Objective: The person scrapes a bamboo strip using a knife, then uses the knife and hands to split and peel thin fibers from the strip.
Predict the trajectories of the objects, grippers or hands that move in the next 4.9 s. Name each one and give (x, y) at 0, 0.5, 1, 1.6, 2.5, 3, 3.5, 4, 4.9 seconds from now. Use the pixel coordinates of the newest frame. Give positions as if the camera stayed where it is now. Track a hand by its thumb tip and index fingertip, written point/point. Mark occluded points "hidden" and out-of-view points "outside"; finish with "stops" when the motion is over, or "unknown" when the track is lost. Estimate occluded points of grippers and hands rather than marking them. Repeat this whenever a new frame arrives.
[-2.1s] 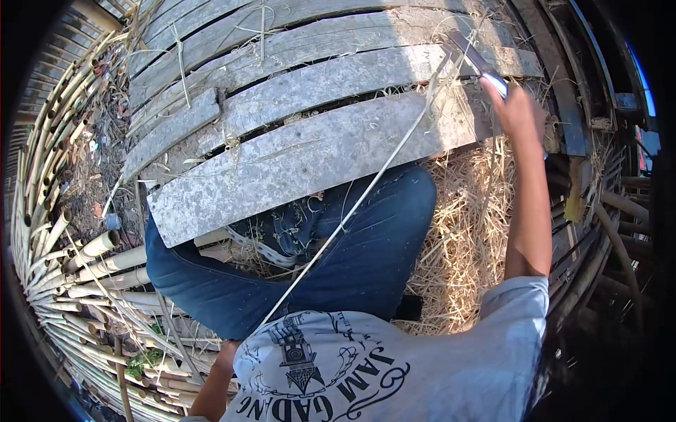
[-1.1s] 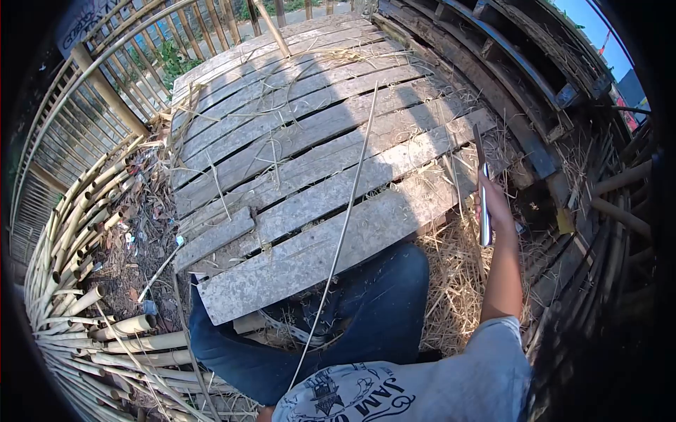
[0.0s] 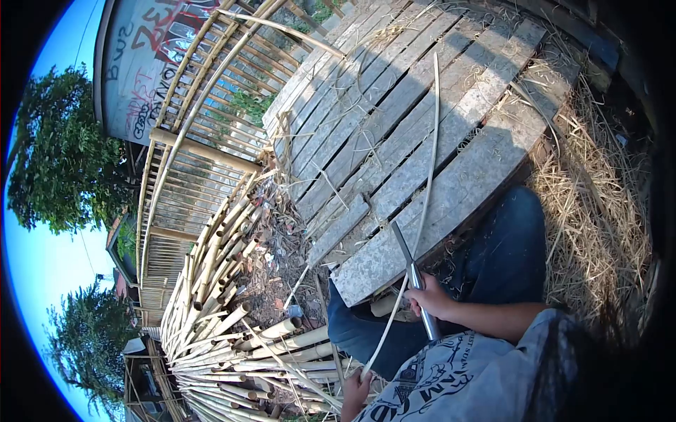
knife with shiny metal handle: (415, 276) (467, 255) (451, 255) (431, 256) (431, 244) (439, 237) (430, 260) (426, 270) (415, 292)
long thin bamboo strip: (412, 264) (414, 231) (407, 256) (399, 283) (401, 291) (405, 284) (400, 289) (398, 295) (402, 292)
left hand: (372, 374)/(368, 376) (394, 341)/(385, 337) unknown
right hand: (406, 294)/(411, 289) (457, 270)/(461, 267) unknown

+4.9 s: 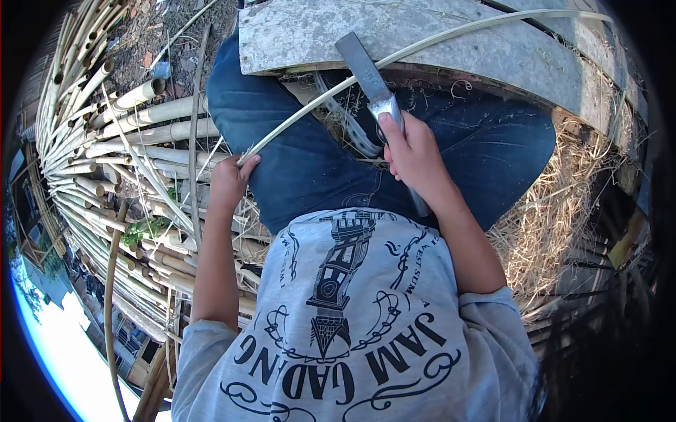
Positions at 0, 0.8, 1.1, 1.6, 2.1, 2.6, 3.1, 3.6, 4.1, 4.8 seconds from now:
knife with shiny metal handle: (386, 111) (464, 80) (458, 81) (407, 104) (403, 102) (368, 115) (367, 110) (357, 117) (356, 108) (374, 107)
long thin bamboo strip: (333, 92) (357, 79) (357, 76) (357, 72) (348, 77) (335, 88) (334, 88) (329, 91) (325, 88) (340, 79)
left hand: (258, 156)/(246, 165) (280, 146)/(263, 160) (278, 145)/(262, 158) (278, 144)/(263, 157) (279, 142)/(263, 155) (281, 141)/(265, 157) (283, 141)/(268, 156) (284, 139)/(267, 156) (284, 138)/(266, 158) (303, 124)/(284, 142)
right hand: (390, 109)/(391, 131) (452, 83)/(445, 106) (454, 82)/(449, 108) (400, 106)/(400, 129) (398, 103)/(396, 124) (366, 117)/(375, 140) (361, 117)/(370, 133) (352, 122)/(365, 141) (353, 113)/(364, 132) (371, 107)/(382, 134)

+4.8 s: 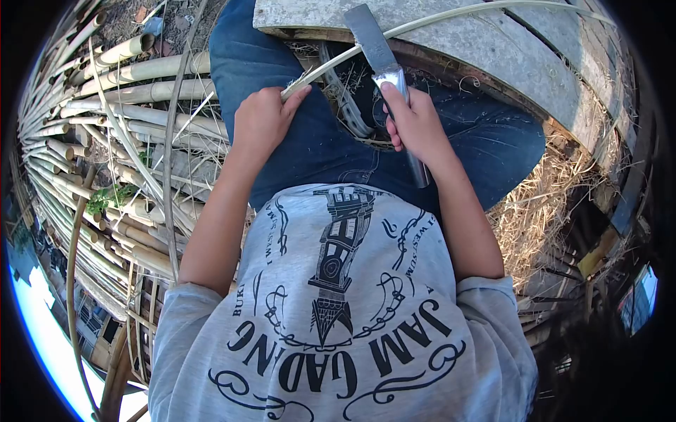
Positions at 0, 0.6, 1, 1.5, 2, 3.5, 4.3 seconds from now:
knife with shiny metal handle: (390, 82) (428, 63) (387, 75) (454, 52) (416, 79) (427, 81) (426, 71)
long thin bamboo strip: (355, 51) (360, 50) (355, 52) (365, 55) (366, 51) (370, 48) (360, 52)
left hand: (308, 88)/(282, 105) (311, 89)/(288, 103) (311, 88)/(286, 105) (304, 101)/(288, 106) (298, 103)/(285, 105) (295, 98)/(284, 102) (296, 96)/(287, 100)
right hand: (389, 81)/(391, 111) (416, 67)/(408, 92) (388, 76)/(385, 99) (449, 50)/(441, 73) (413, 82)/(412, 97) (418, 79)/(416, 96) (412, 72)/(414, 89)

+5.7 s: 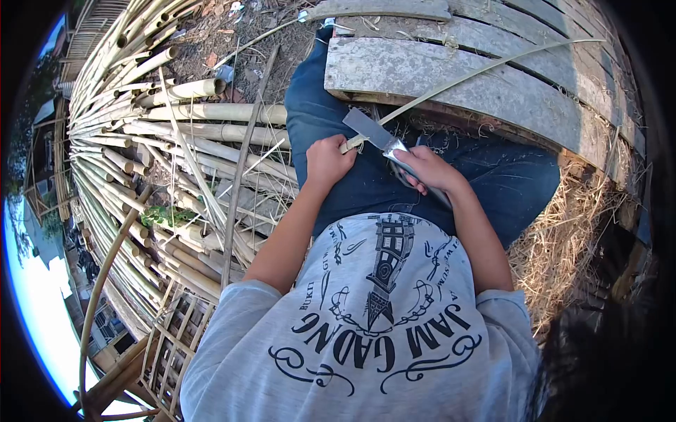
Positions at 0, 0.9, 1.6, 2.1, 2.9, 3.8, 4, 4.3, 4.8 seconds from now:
knife with shiny metal handle: (395, 151) (494, 127) (475, 127) (474, 116) (444, 131) (418, 142) (466, 121) (422, 138) (429, 137)
long thin bamboo strip: (407, 107) (396, 118) (396, 123) (399, 124) (391, 130) (377, 138) (385, 133) (378, 138) (374, 140)
left hand: (353, 148)/(345, 147) (316, 185)/(305, 193) (320, 181)/(309, 191) (325, 179)/(314, 189) stops
right hand: (394, 152)/(406, 173) (490, 131)/(490, 137) (464, 134)/(472, 138) (466, 121)/(475, 129) (443, 135)/(453, 143) (419, 148)/(431, 150) (451, 130)/(461, 136) (422, 143)/(434, 147) (422, 145)/(434, 148)

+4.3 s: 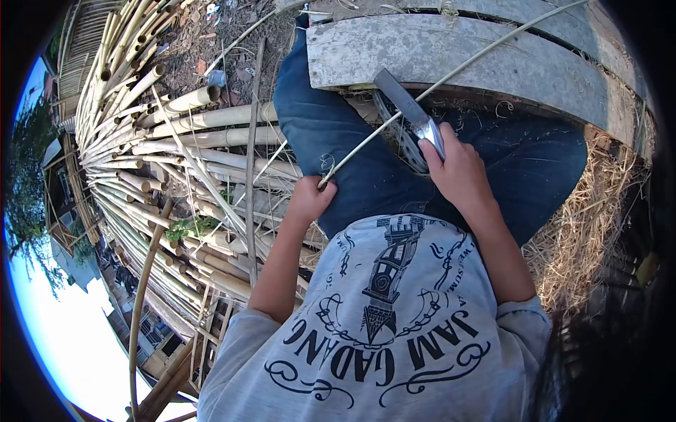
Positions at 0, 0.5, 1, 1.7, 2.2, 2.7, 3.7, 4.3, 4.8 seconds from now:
knife with shiny metal handle: (428, 131) (436, 128) (418, 136) (396, 157) (438, 118) (420, 147) (439, 128) (429, 150) (456, 155)
left hand: (332, 184)/(324, 193) (333, 182)/(326, 190) (336, 182)/(328, 188) (337, 180)/(331, 183) (367, 164)/(349, 178) (369, 162)/(350, 176) (370, 162)/(351, 176) (370, 161)/(351, 176) (348, 192)/(332, 205)
right hand: (428, 138)/(444, 139) (429, 140)/(444, 140) (412, 149)/(428, 148) (394, 168)/(408, 165) (429, 136)/(437, 139) (420, 154)/(432, 151) (428, 145)/(438, 147) (424, 162)/(438, 161) (461, 178)/(466, 162)

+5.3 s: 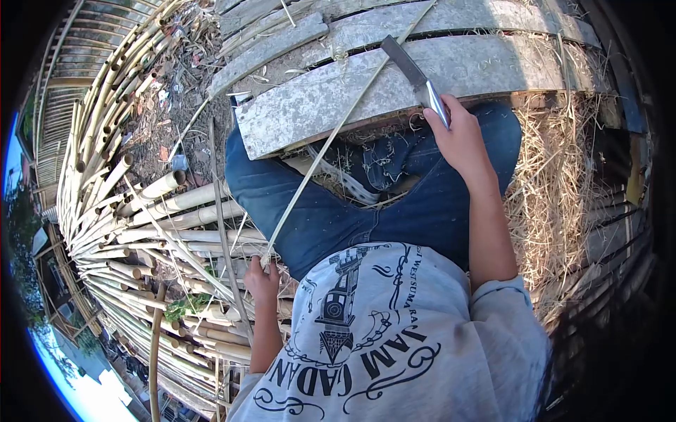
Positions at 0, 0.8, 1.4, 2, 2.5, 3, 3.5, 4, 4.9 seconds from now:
knife with shiny metal handle: (430, 95) (381, 134) (410, 115) (402, 118) (413, 123) (418, 117) (418, 120) (402, 131) (370, 170)
long thin bamboo strip: (318, 160) (317, 164) (323, 160) (317, 165) (342, 165) (343, 172) (339, 173) (337, 181) (326, 188)
left hand: (272, 261)/(264, 262) (266, 255)/(261, 252) (255, 239)/(248, 242) (250, 243)/(245, 245) (282, 245)/(276, 245) (287, 243)/(281, 243) stops
right hand: (429, 110)/(438, 104) (387, 152)/(398, 144) (402, 121)/(410, 130) (394, 122)/(411, 139) (415, 142)/(424, 141) (412, 135)/(423, 137) (412, 144)/(422, 146) (397, 154)/(407, 160) (371, 186)/(382, 188)

